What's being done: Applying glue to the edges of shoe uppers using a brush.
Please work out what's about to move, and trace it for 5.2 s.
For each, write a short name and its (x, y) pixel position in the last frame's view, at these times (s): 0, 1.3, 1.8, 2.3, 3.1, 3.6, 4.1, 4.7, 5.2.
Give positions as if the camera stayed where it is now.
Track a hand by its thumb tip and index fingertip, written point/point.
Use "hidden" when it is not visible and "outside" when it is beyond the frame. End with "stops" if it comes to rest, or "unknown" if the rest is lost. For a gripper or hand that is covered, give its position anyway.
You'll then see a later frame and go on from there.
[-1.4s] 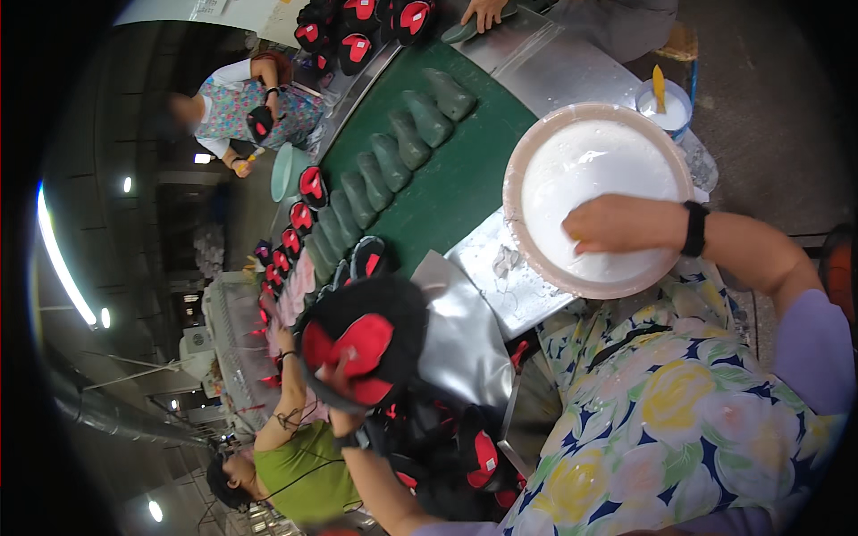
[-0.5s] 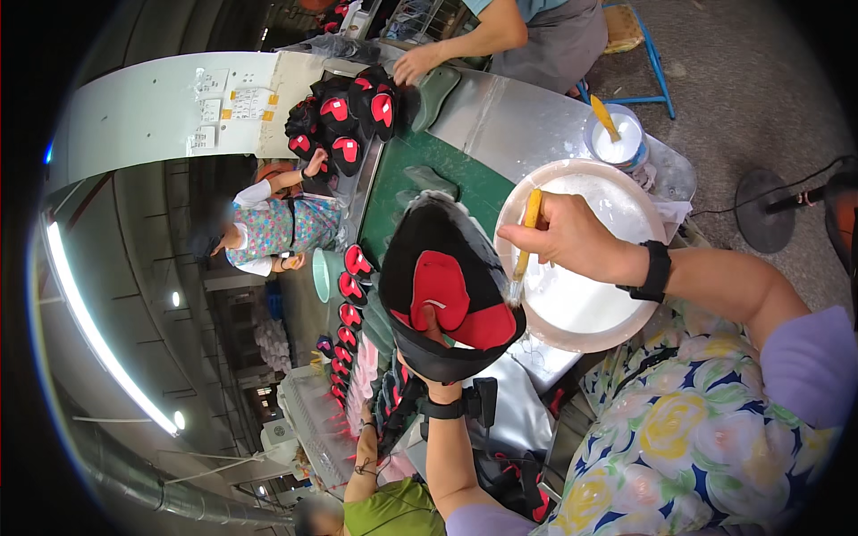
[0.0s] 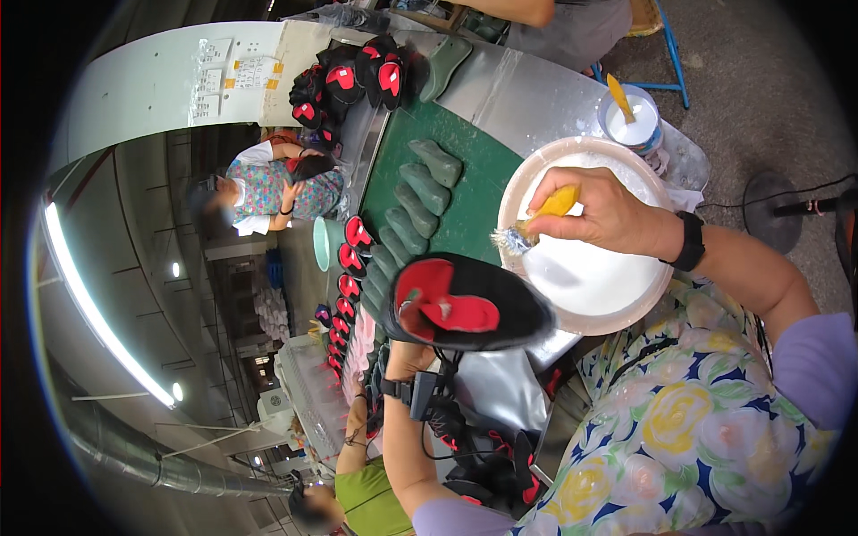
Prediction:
yellow-handled glue brush: (539, 218) (528, 234) (556, 248) (571, 238) (599, 191) (581, 242) (577, 261) (538, 197) (539, 246)
black shoe upper with red lining: (463, 303) (485, 319) (445, 286) (432, 312) (415, 316) stops
black shoe upper with red lining: hidden hidden hidden (432, 409) (423, 412) (437, 402) (428, 374) (459, 284) (450, 260)
left hand: (423, 305)/(428, 292) (448, 297)/(449, 266) (415, 288)/(404, 265) (439, 339)/(423, 331) (423, 416)/(407, 401) (444, 423)/(439, 409) (386, 388)/(371, 376) (413, 307)/(395, 286) (426, 288)/(403, 261)
right hand: (533, 234)/(543, 214) (527, 252)/(533, 233) (550, 268)/(558, 247) (573, 234)/(575, 226) (598, 172)/(600, 175) (576, 239)/(584, 233) (576, 273)/(578, 259) (518, 205)/(546, 189) (522, 243)/(544, 244)

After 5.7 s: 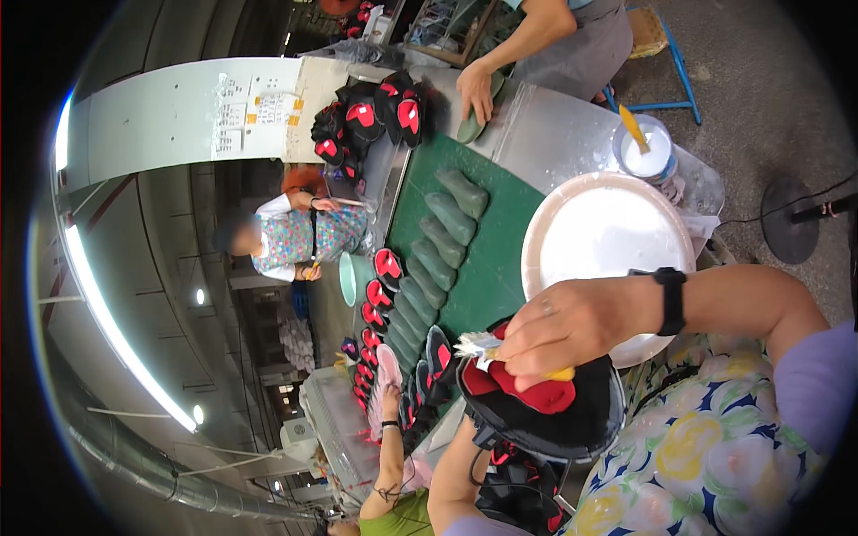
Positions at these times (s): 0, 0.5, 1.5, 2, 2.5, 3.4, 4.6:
yellow-handled glue brush: (512, 358) (561, 277) (569, 281) (560, 303) (608, 262) (598, 277) (559, 240)
black shoe upper with red lining: hidden hidden hidden hidden (458, 332) (428, 356) (428, 356)
black shoe upper with red lining: hidden hidden hidden hidden (488, 421) (504, 438) (476, 310)
right hand: (526, 377)/(533, 359) (553, 290)/(567, 275) (560, 292)/(572, 274) (561, 312)/(564, 299) (610, 254)/(612, 250) (589, 274)/(599, 266) (536, 246)/(565, 234)

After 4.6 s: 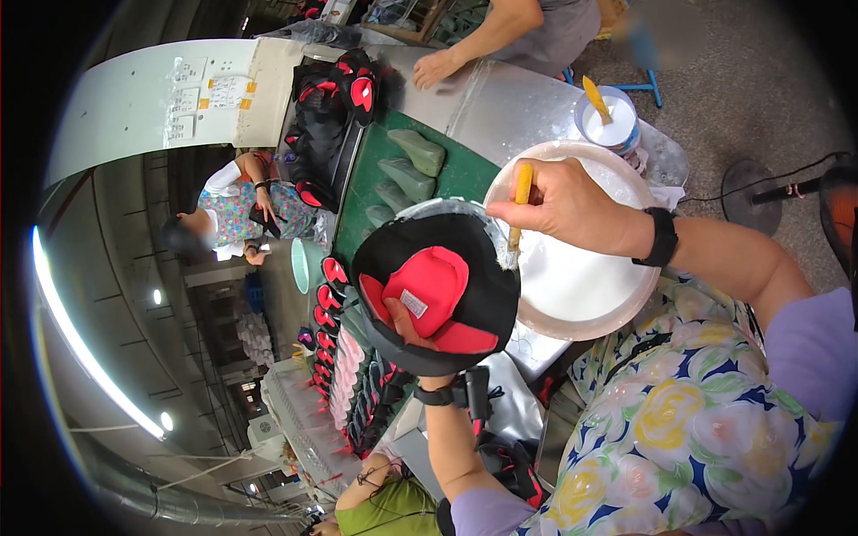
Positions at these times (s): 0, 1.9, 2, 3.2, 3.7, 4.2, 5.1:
yellow-handled glue brush: (517, 212) (536, 256) (560, 234) (567, 259) (574, 250) (581, 241) (598, 244)
black shoe upper with red lining: (436, 288) (481, 337) (433, 329) (404, 320) stops
small white rag: hidden hidden hidden (518, 307) (466, 260) (479, 261) (522, 322)
left hand: (390, 301)/(375, 282) (428, 328)/(425, 310) (412, 358)/(397, 341) (511, 308)/(510, 302) (463, 260)/(459, 261) (475, 261)/(470, 262) (521, 326)/(512, 320)
right hand: (496, 217)/(524, 206) (530, 284)/(534, 261) (551, 250)/(557, 234) (568, 244)/(571, 240) unknown

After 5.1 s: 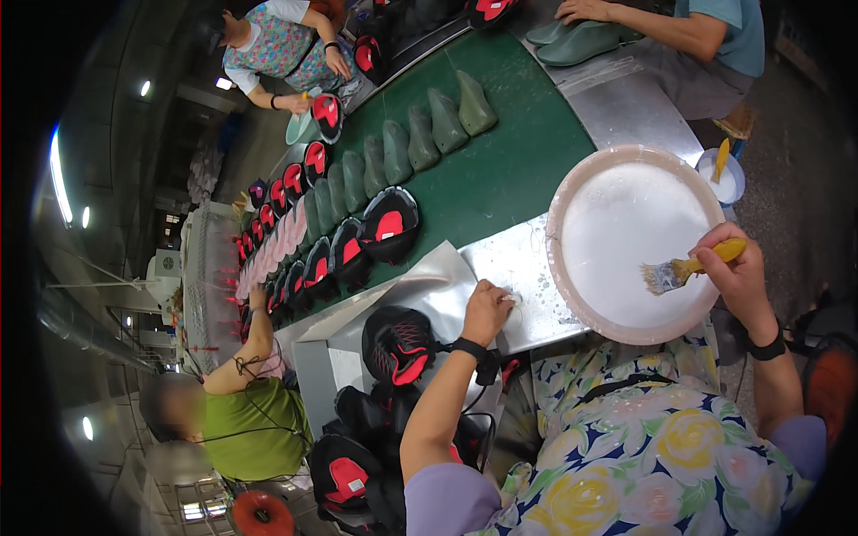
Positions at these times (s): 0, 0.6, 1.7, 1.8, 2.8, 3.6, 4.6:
yellow-handled glue brush: (692, 265) (687, 253) (694, 249) (686, 251) (616, 272) (641, 207) (611, 252)
black shoe upper with red lining: (398, 344) (398, 344) (399, 344) (400, 344) (401, 291) hidden hidden
small white rag: (512, 299) (491, 220) (531, 281) stops
left hand: (510, 302)/(504, 292) (493, 221)/(486, 222) (441, 343)/(441, 327) (440, 342)/(440, 330) (368, 280)/(350, 257) unknown
right hand: (699, 253)/(701, 250) (695, 242)/(698, 242) (699, 233)/(700, 236) (695, 234)/(696, 238) (612, 294)/(616, 278) (639, 187)/(644, 204) (611, 278)/(622, 263)

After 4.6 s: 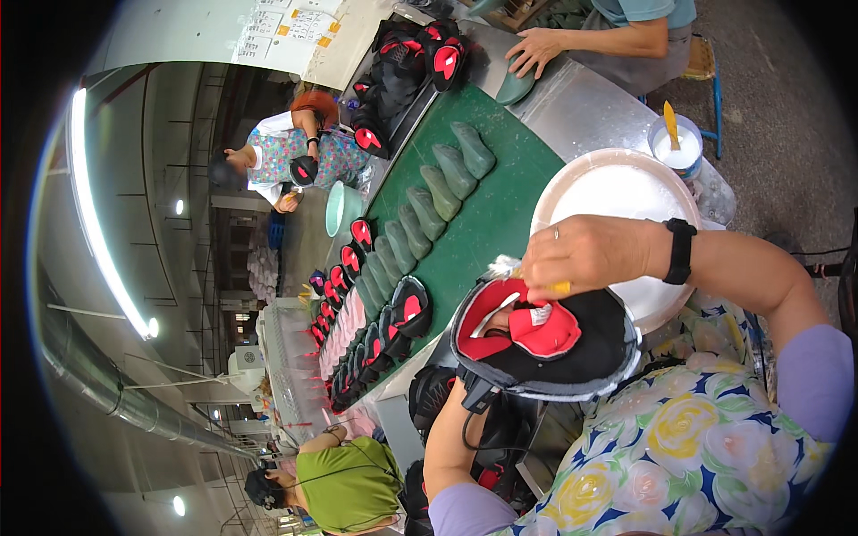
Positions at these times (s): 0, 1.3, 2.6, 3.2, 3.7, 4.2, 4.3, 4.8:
yellow-handled glue brush: (531, 276) (561, 294) (631, 239) (629, 222) (589, 258) (589, 277) (603, 249) (561, 156)
black shoe upper with red lining: hidden hidden (438, 391) (435, 399) (438, 392) (375, 388) (400, 359) (475, 265)
right hand: (539, 296)/(543, 281) (568, 299)/(572, 286) (631, 218)/(637, 219) (627, 216)/(634, 213) (581, 273)/(589, 253) (595, 299)/(595, 278) (609, 270)/(610, 254) (553, 175)/(568, 155)

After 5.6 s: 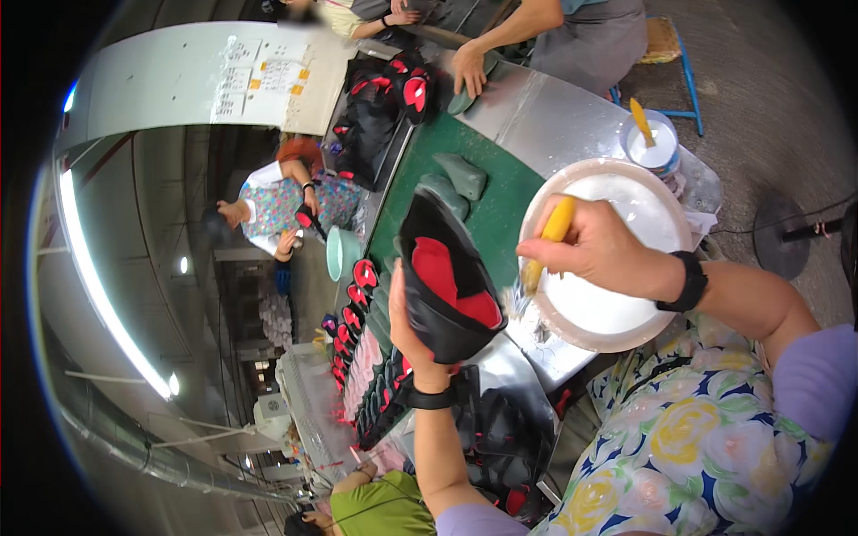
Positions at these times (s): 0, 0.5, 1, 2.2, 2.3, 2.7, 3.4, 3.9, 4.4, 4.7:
yellow-handled glue brush: (540, 255) (492, 329) (528, 272) (592, 244) (602, 251) (613, 266) (634, 248) (650, 235) (614, 266) (617, 269)
black shoe upper with red lining: (448, 279) (532, 384) (510, 356) (360, 193) (404, 231) (431, 311) (430, 322) stops
black shoe upper with red lining: hidden hidden hidden hidden hidden hidden hidden hidden (488, 401) (467, 399)
left hand: (424, 299)/(397, 278) (506, 364)/(510, 341) (487, 342)/(492, 334) (359, 226)/(355, 210) (418, 269)/(418, 264) (442, 329)/(427, 327) (416, 105)/(383, 84) (441, 191)/(436, 172) (511, 398)/(479, 377) (448, 397)/(445, 388)
right hand: (527, 252)/(546, 250) (510, 355)/(514, 336) (530, 291)/(536, 267) (589, 247)/(603, 245) (601, 252)/(609, 249) (609, 253)/(614, 246) (630, 240)/(638, 234) (653, 210)/(657, 205) (607, 242)/(612, 242) (609, 247)/(618, 244)

